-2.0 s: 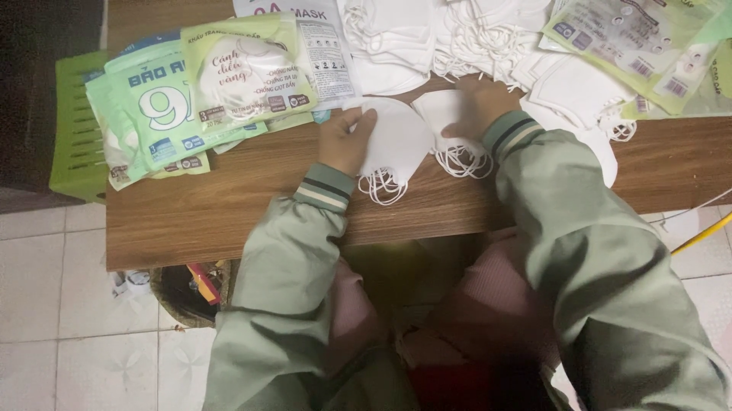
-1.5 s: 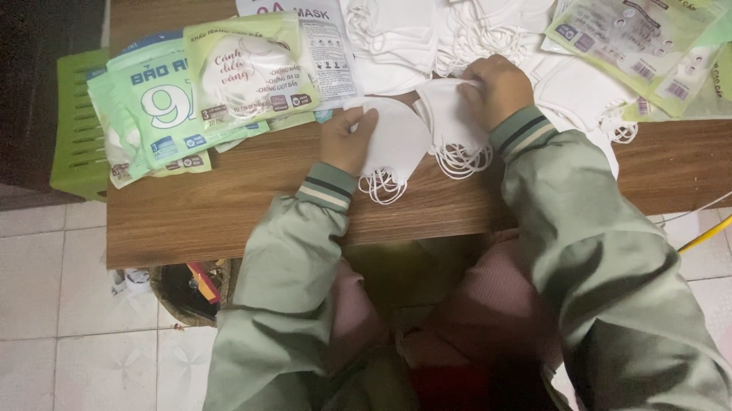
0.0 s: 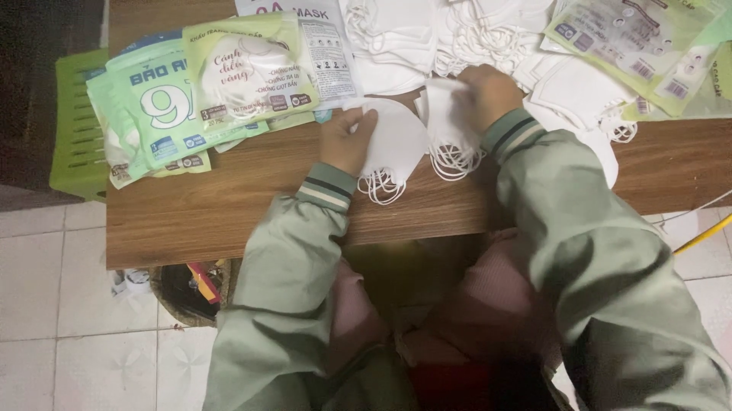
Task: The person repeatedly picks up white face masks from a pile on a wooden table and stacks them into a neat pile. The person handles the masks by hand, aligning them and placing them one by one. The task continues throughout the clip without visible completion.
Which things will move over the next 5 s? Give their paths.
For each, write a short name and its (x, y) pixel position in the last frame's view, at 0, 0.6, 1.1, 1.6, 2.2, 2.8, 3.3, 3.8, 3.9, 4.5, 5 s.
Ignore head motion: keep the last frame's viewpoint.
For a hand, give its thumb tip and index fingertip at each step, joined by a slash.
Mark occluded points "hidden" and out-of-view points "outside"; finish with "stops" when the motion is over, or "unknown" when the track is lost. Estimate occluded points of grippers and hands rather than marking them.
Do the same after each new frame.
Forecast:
white face mask: (450, 112) (442, 92) (442, 136) (411, 144) hidden hidden hidden hidden hidden hidden hidden
white face mask: hidden hidden hidden hidden (449, 118) (449, 116) (452, 78) (411, 140) (409, 141) hidden hidden
right hand: (458, 90)/(457, 88) (451, 71)/(457, 65) (432, 109)/(421, 108) (407, 123)/(405, 121) (444, 120)/(460, 86) (455, 120)/(467, 95) (478, 53)/(486, 51) (420, 112)/(427, 117) (417, 113)/(422, 119) (438, 121)/(453, 86) (452, 122)/(459, 88)

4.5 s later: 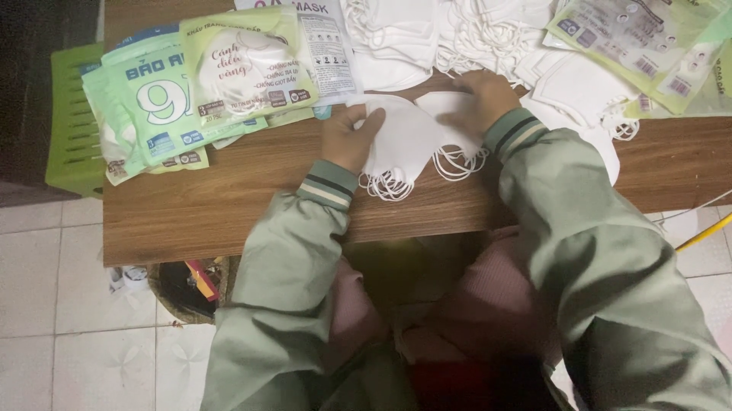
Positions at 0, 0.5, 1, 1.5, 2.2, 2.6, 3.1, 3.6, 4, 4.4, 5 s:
stack of white face masks: (398, 137) (398, 138) (389, 136) (385, 138) (391, 140) (397, 139) (387, 128) stops
white face mask: (446, 115) (446, 115) (457, 90) (433, 113) (402, 129) (400, 134) hidden hidden hidden hidden hidden
left hand: (382, 111)/(385, 108) (383, 112)/(387, 109) (378, 111)/(376, 108) (367, 101)/(363, 124) (371, 103)/(356, 74) (389, 119)/(398, 104) (369, 114)/(377, 102) stops
right hand: (438, 118)/(453, 82) (452, 120)/(459, 85) (482, 60)/(484, 59) (451, 78)/(448, 84) (403, 115)/(413, 83) (410, 101)/(411, 110) (443, 128)/(454, 90) (453, 111)/(462, 106) (448, 128)/(460, 108) (453, 127)/(455, 108) (455, 119)/(453, 105)

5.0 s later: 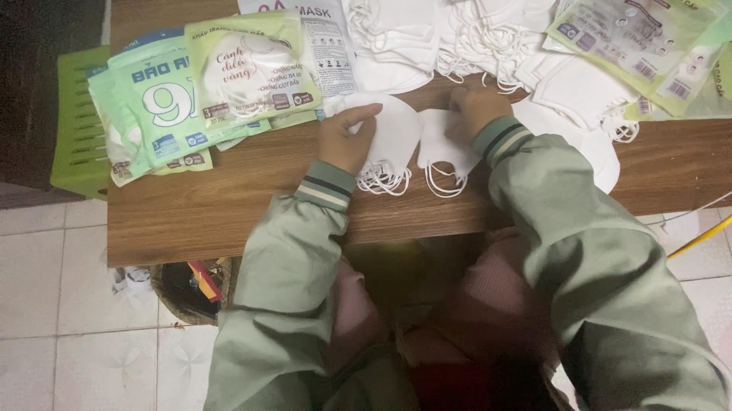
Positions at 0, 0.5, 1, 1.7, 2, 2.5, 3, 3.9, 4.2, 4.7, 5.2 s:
white face mask: (444, 138) (444, 139) (446, 141) (442, 132) (441, 132) (444, 129) (449, 117) hidden hidden hidden hidden
white face mask: hidden hidden hidden hidden hidden hidden hidden (452, 126) (448, 133) (457, 89) (420, 137)
right hand: (456, 122)/(454, 108) (456, 120)/(454, 113) (457, 122)/(456, 116) (453, 126)/(455, 108) (450, 126)/(452, 106) (454, 123)/(453, 108) (453, 113)/(451, 88) (432, 117)/(459, 106) (447, 132)/(458, 110) (468, 68)/(478, 63) (424, 110)/(424, 112)

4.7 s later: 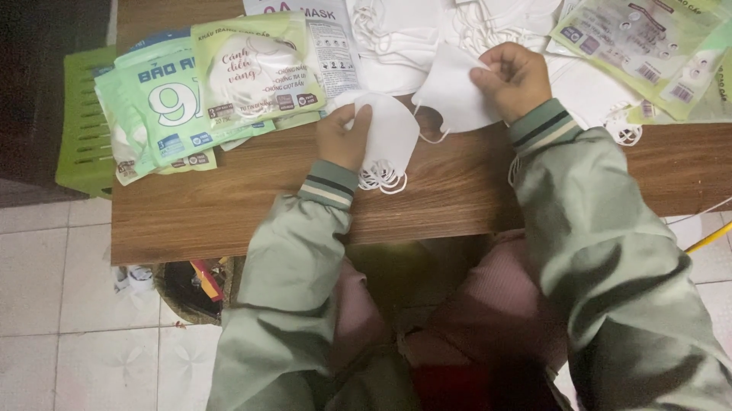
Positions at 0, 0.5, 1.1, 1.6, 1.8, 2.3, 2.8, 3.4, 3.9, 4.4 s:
stack of white face masks: (387, 132) (394, 144) (401, 146) (355, 98) (358, 99) (378, 120) (387, 133) stops
white face mask: (460, 90) (422, 138) (417, 144) hidden hidden hidden hidden hidden hidden hidden
small pile of white face masks: hidden hidden (543, 128) (543, 128) (543, 128) (466, 131) (460, 135) (454, 138) stops
white face mask: hidden hidden hidden hidden hidden hidden (459, 126) (458, 125) (455, 106) (461, 133)
left hand: (367, 105)/(377, 110) (384, 111)/(392, 115) (406, 113)/(395, 114) (320, 79)/(323, 77) (327, 78)/(330, 74) (352, 89)/(355, 89) (365, 105)/(376, 108) (365, 105)/(376, 107) (371, 105)/(381, 105) (369, 106)/(375, 105)
right hand: (470, 70)/(480, 64) (426, 111)/(426, 113) (416, 120)/(414, 116) (370, 138)/(370, 129) (374, 163)/(379, 144) (474, 127)/(489, 126) (463, 138)/(468, 99) (471, 127)/(470, 105) (454, 87)/(453, 88) (461, 106)/(447, 101)

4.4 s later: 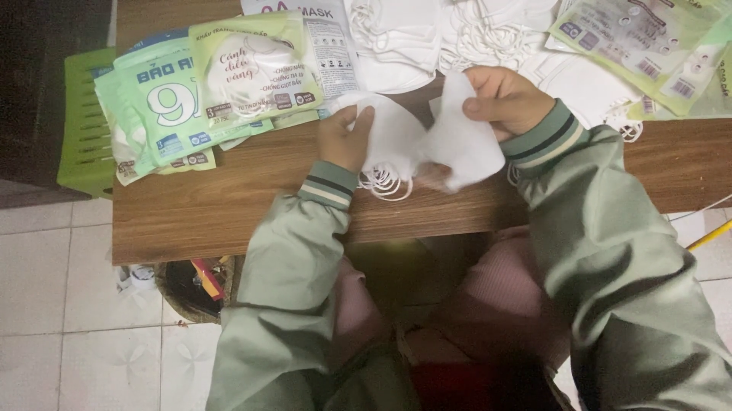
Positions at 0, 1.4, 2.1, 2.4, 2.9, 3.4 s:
stack of white face masks: (390, 136) (383, 137) (411, 140) (435, 128) (423, 123) (430, 136)
white face mask: hidden (442, 127) (444, 118) (476, 47) (440, 109) (434, 125)
left hand: (369, 107)/(376, 106) (371, 109)/(369, 107) (395, 108)/(384, 105) (429, 98)/(421, 96) (394, 90)/(394, 86) (412, 100)/(409, 94)
right hand: (463, 107)/(448, 101) (445, 132)/(438, 98) (447, 100)/(444, 98) (516, 39)/(520, 37) (471, 78)/(469, 72) (446, 97)/(445, 89)

